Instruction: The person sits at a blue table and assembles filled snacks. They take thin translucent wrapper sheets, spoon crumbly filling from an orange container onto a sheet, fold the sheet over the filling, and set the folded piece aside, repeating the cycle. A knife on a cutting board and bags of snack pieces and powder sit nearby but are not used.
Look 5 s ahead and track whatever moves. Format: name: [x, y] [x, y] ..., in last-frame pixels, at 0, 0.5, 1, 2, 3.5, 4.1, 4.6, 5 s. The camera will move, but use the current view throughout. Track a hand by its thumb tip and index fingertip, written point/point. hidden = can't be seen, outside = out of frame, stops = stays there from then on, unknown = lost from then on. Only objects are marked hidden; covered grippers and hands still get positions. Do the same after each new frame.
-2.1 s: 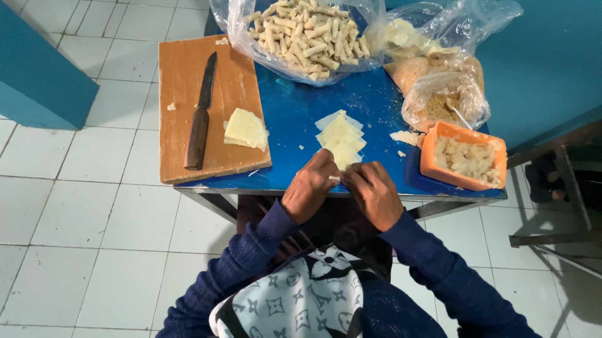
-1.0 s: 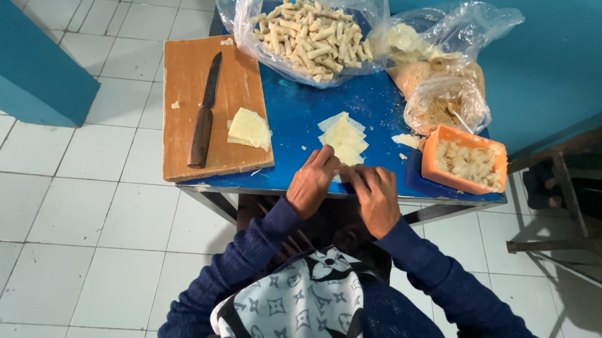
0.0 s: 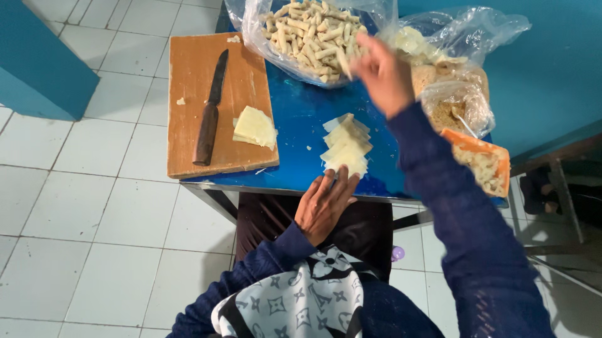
small white plastic spoon: [464, 121] [464, 121] [457, 116] [394, 145] [457, 116] stops
left hand: [352, 198]/[355, 172] [349, 201]/[354, 177] [330, 175]/[320, 165] [327, 171]/[325, 161] [328, 167]/[328, 166] [331, 167]/[333, 160] [342, 179]/[338, 161] [341, 172]/[341, 168]
right hand: [354, 65]/[361, 40] [467, 107]/[468, 106] [457, 120]/[459, 118] [407, 152]/[400, 148] [394, 154]/[388, 153] [359, 173]/[362, 170] [359, 180]/[353, 162] [353, 167]/[354, 163]

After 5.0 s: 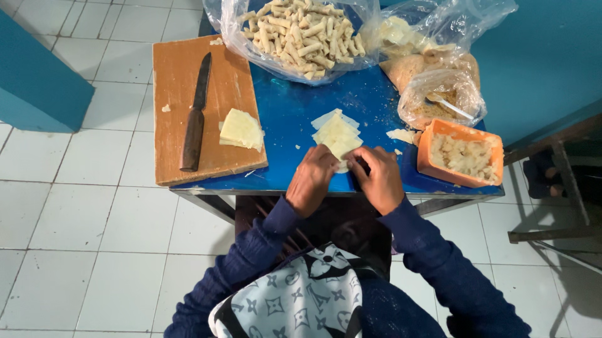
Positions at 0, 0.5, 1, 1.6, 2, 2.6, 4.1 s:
small white plastic spoon: [449, 105] [449, 105] [449, 105] [449, 105] [449, 105] [449, 105] [439, 115]
thin pale wrapper sheet: [341, 164] [336, 166] [339, 162] [341, 153] [333, 144] hidden hidden
left hand: [336, 168]/[337, 164] [337, 171]/[334, 162] [335, 160]/[334, 157] [331, 179]/[336, 161] [342, 191]/[343, 163] [347, 192]/[349, 164] [324, 167]/[319, 153]
right hand: [349, 162]/[349, 158] [344, 168]/[343, 162] [343, 160]/[343, 156] [352, 159]/[337, 139] [333, 147]/[328, 125] [427, 53]/[420, 54] [459, 125]/[454, 123]

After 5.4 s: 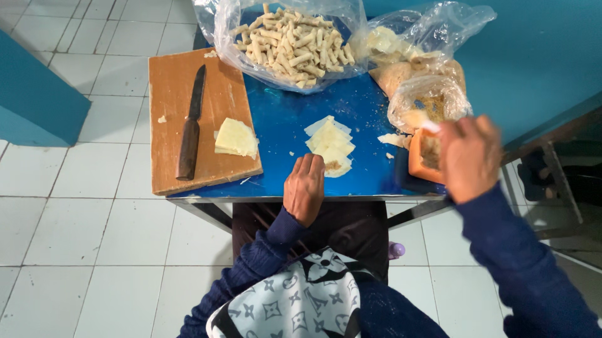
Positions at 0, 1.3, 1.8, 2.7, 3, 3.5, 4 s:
small white plastic spoon: [428, 124] [447, 120] stops
thin pale wrapper sheet: [332, 161] [334, 167] [334, 166] [330, 166] [331, 164] [332, 156] [336, 144]
left hand: [322, 168]/[321, 167] [328, 177]/[330, 162] [333, 181]/[331, 164] [329, 165]/[328, 162] [327, 161]/[328, 159] [325, 175]/[322, 161] [337, 191]/[335, 166]
right hand: [444, 139]/[444, 132] [348, 172]/[343, 164] [342, 163]/[340, 161] [335, 167]/[337, 162] [335, 162]/[337, 157] [343, 170]/[334, 152] [341, 150]/[325, 127]

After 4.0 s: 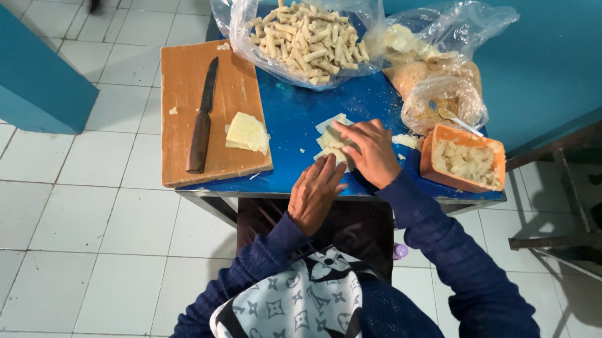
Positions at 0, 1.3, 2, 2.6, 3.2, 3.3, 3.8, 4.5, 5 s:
small white plastic spoon: [459, 121] [461, 108] [449, 115] [353, 156] [407, 128] [454, 115] stops
left hand: [343, 189]/[343, 164] [350, 194]/[351, 163] [325, 162]/[315, 154] [324, 161]/[321, 148] [331, 162]/[333, 148] [335, 165]/[334, 150] [337, 172]/[338, 155] [336, 176]/[338, 157] [333, 151]/[333, 149]
right hand: [348, 149]/[334, 124] [465, 105]/[464, 106] [456, 116]/[450, 112] [366, 160]/[366, 158] [421, 142]/[418, 139] [465, 115]/[469, 125] [358, 163]/[361, 156] [350, 163]/[349, 160] [345, 152]/[344, 148]

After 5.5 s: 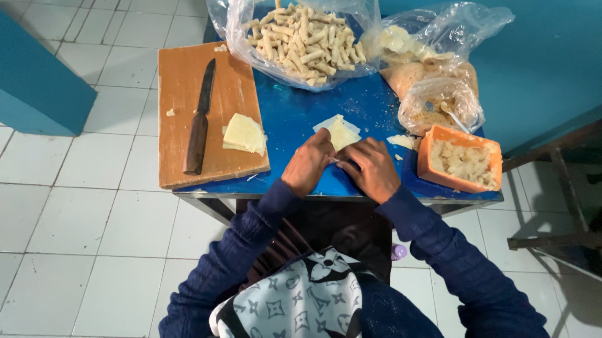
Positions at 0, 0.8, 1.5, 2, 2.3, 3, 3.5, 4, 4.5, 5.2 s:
small white plastic spoon: [454, 116] [454, 116] [454, 116] [456, 115] [457, 114] [447, 110] [441, 111] [402, 120] [346, 149] [351, 153]
thin pale wrapper sheet: [335, 159] [337, 152] [337, 134] hidden hidden hidden hidden hidden hidden hidden
left hand: [331, 160]/[332, 155] [331, 155]/[332, 147] [323, 155]/[319, 136] [322, 153]/[316, 142] [323, 156]/[316, 149] [324, 154]/[318, 146] [326, 153]/[320, 147] [320, 154]/[313, 139] [316, 150]/[313, 134] [326, 151]/[316, 133]
right hand: [340, 163]/[341, 156] [343, 158]/[339, 149] [340, 145]/[329, 120] [376, 22]/[372, 2] [460, 104]/[460, 104] [447, 114]/[455, 115] [445, 112]/[441, 109] [418, 125]/[411, 120] [355, 146]/[357, 144] [369, 157]/[362, 150]

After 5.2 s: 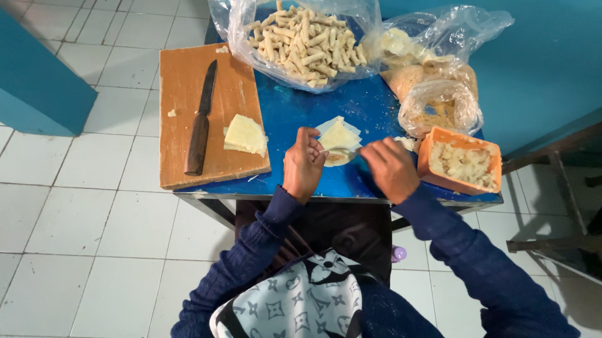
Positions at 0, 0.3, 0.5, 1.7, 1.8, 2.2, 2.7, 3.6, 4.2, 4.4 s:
small white plastic spoon: [351, 155] [461, 102] [447, 119] stops
left hand: [326, 152]/[316, 134] [330, 154]/[321, 139] [331, 157]/[323, 142] [336, 170]/[334, 148] [335, 170]/[331, 149] [332, 172]/[330, 155] [323, 150]/[325, 147] [325, 153]/[326, 146] [324, 152]/[326, 140] [326, 149]/[326, 140]
right hand: [369, 158]/[362, 152] [459, 107]/[459, 113] [386, 147]/[382, 143] [348, 160]/[344, 152] [347, 164]/[341, 154] [343, 159]/[341, 154] [338, 152]/[336, 148] [335, 151]/[334, 145] [334, 145]/[334, 139] [338, 147]/[336, 138]

